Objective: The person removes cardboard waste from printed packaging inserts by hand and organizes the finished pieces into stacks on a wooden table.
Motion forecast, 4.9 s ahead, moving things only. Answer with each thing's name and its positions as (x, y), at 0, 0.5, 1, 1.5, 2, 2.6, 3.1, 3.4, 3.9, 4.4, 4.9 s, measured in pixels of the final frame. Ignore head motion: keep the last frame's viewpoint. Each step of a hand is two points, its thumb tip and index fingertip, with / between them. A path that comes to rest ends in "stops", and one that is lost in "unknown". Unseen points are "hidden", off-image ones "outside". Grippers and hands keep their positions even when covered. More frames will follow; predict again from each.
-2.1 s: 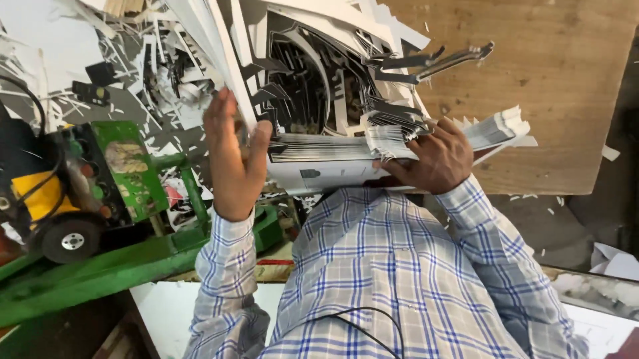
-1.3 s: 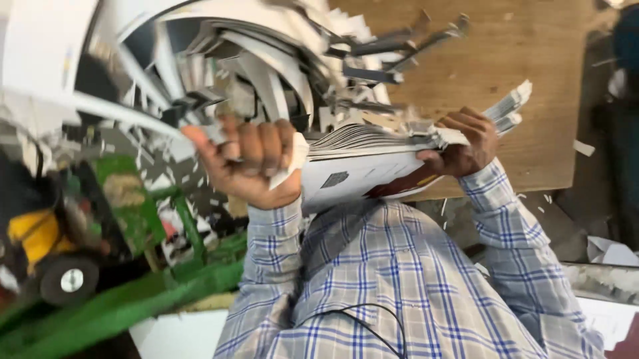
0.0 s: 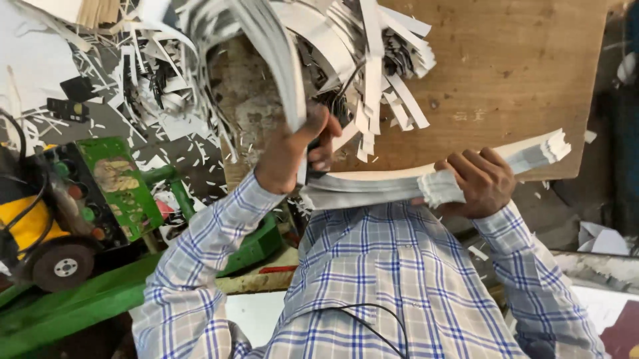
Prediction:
stack of maroon and white printed sheets: (424, 186) (424, 174) (398, 177) (397, 171) (404, 177) (449, 185) (425, 206) (423, 211) (428, 209) (441, 199) (436, 180)
bunch of cardboard waste strips: (300, 70) (264, 44) (268, 57) (243, 57) (228, 75) (142, 45) (133, 105) stops
L-shaped white cardboard offcut: hidden hidden outside outside outside outside outside (289, 39) (150, 60) hidden hidden
left hand: (322, 112)/(335, 139) (196, 106)/(232, 112) (172, 123)/(188, 119) (273, 91)/(286, 79) (198, 135)/(228, 140) outside (267, 215)/(291, 136) (298, 155)/(289, 114) (223, 95)/(193, 81) (297, 181)/(333, 143) (347, 199)/(342, 160)
right hand: (424, 197)/(443, 170) (425, 182)/(455, 156) (418, 182)/(432, 167) (387, 179)/(426, 171) (398, 186)/(430, 159) (432, 206)/(458, 184) (423, 219)/(442, 195) (436, 231)/(435, 206) (441, 239)/(440, 208) (611, 181)/(541, 161) (523, 184)/(539, 151)

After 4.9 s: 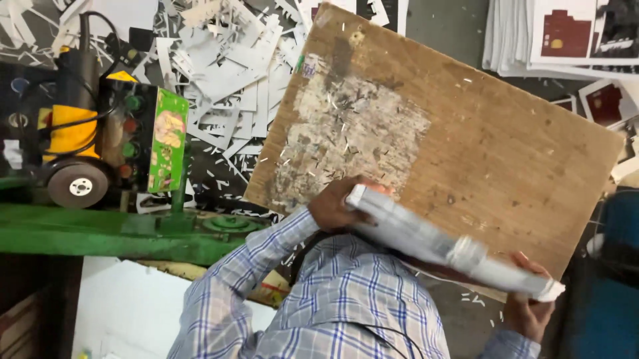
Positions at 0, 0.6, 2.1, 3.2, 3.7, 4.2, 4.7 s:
stack of maroon and white printed sheets: (449, 249) (451, 220) (397, 194) (401, 192) (398, 189) (390, 197) (408, 200)
left hand: (373, 226)/(382, 191) (371, 185)/(381, 146) (366, 159)/(345, 153) (369, 161)/(351, 150) (354, 163)/(341, 149) (350, 154)/(332, 136) (459, 212)/(469, 192)
right hand: (519, 290)/(540, 268) (499, 268)/(517, 255) (482, 200)/(493, 192) (453, 195)/(455, 179) (450, 182)/(455, 180) (458, 185)/(455, 182) (491, 202)/(473, 200)

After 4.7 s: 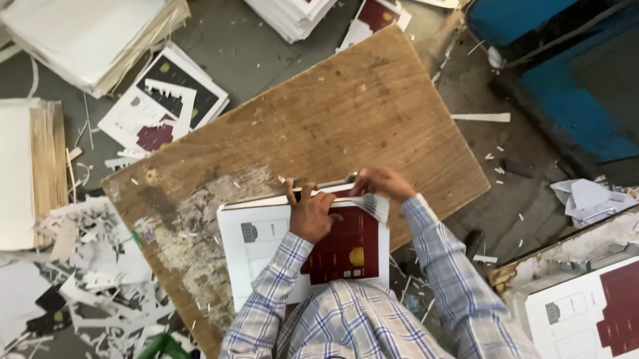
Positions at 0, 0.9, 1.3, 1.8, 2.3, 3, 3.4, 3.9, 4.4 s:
left hand: (342, 218)/(332, 197) (351, 226)/(343, 212) (350, 226)/(343, 211) (350, 223)/(339, 208) (350, 233)/(340, 212) (359, 256)/(354, 227) (362, 253)/(352, 221) (357, 249)/(347, 220) (349, 242)/(337, 212)
right hand: (358, 178)/(351, 183) (356, 199)/(359, 193) (347, 195)/(327, 185) (342, 194)/(338, 181) (385, 199)/(378, 199) (362, 184)/(367, 165) (362, 194)/(338, 178) (354, 202)/(345, 195) (358, 205)/(358, 187)

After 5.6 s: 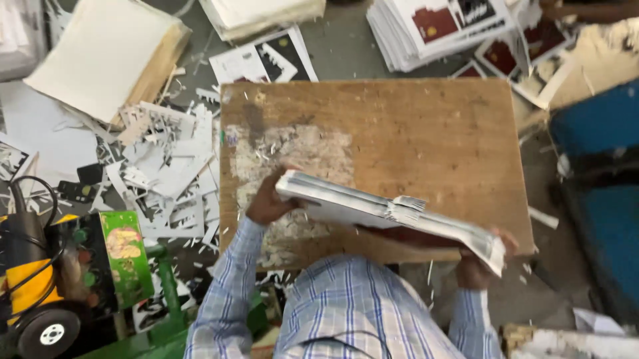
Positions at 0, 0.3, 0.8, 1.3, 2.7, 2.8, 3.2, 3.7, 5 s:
stack of maroon and white printed sheets: (389, 214) (382, 214) (383, 218) (383, 211) (372, 212) (356, 214) (325, 180) (477, 213) outside
left hand: (306, 202)/(303, 175) (304, 199)/(295, 156) (342, 231)/(307, 176) (324, 200)/(332, 186) (295, 188)/(310, 185) (298, 194)/(308, 191) (301, 213)/(297, 209) (389, 212)/(386, 206) outside
right hand: (463, 238)/(477, 232) (446, 241)/(473, 217) (445, 236)/(474, 210) (429, 238)/(428, 232) (398, 238)/(402, 223) (393, 235)/(392, 227) (392, 225)/(404, 214) (495, 267)/(506, 260) outside

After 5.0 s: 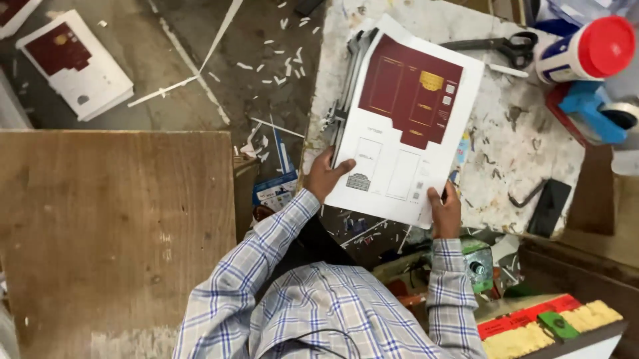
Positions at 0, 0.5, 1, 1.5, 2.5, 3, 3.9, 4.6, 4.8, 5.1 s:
stack of maroon and white printed sheets: (401, 128) outside stops
stack of printed sheets with cut-out frame: hidden outside (111, 334) (73, 356) outside outside outside outside outside outside
left hand: (354, 161)/(348, 150) (190, 222)/(151, 219) (116, 313)/(71, 350) (76, 326)/(71, 329) outside outside outside outside outside/(199, 355) (205, 358)/(213, 355)
right hand: (429, 190)/(435, 178) (416, 144)/(415, 135) (276, 226)/(269, 216) (197, 334)/(175, 307) (161, 325)/(148, 288) outside outside/(184, 357) (225, 341)/(226, 338) (235, 337)/(241, 333) outside/(245, 347)

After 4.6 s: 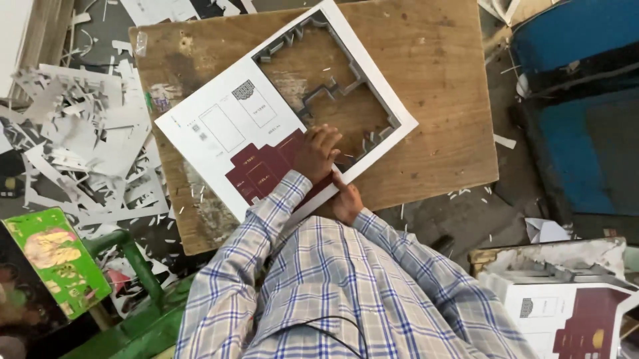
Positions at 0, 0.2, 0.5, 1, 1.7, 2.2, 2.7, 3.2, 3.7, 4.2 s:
stack of printed sheets with cut-out frame: (288, 118) (286, 126) (282, 126) (283, 129) (282, 135) (287, 142) (286, 138) (282, 143) (268, 137) (305, 144)
left hand: (338, 150)/(341, 134) (337, 152)/(332, 149) (330, 155)/(320, 161) (332, 163)/(318, 169) (329, 165)/(317, 171) (326, 165)/(314, 171) (327, 164)/(311, 176) (322, 172)/(313, 178) (318, 171)/(305, 179) (342, 184)/(331, 189)
right hand: (336, 171)/(330, 169) (336, 179)/(329, 182) (350, 202)/(351, 195) (347, 194)/(332, 172) (342, 201)/(339, 188) (333, 204)/(335, 186) (350, 217)/(344, 216) (340, 191)/(333, 169) (374, 221)/(376, 211) (355, 207)/(363, 204)

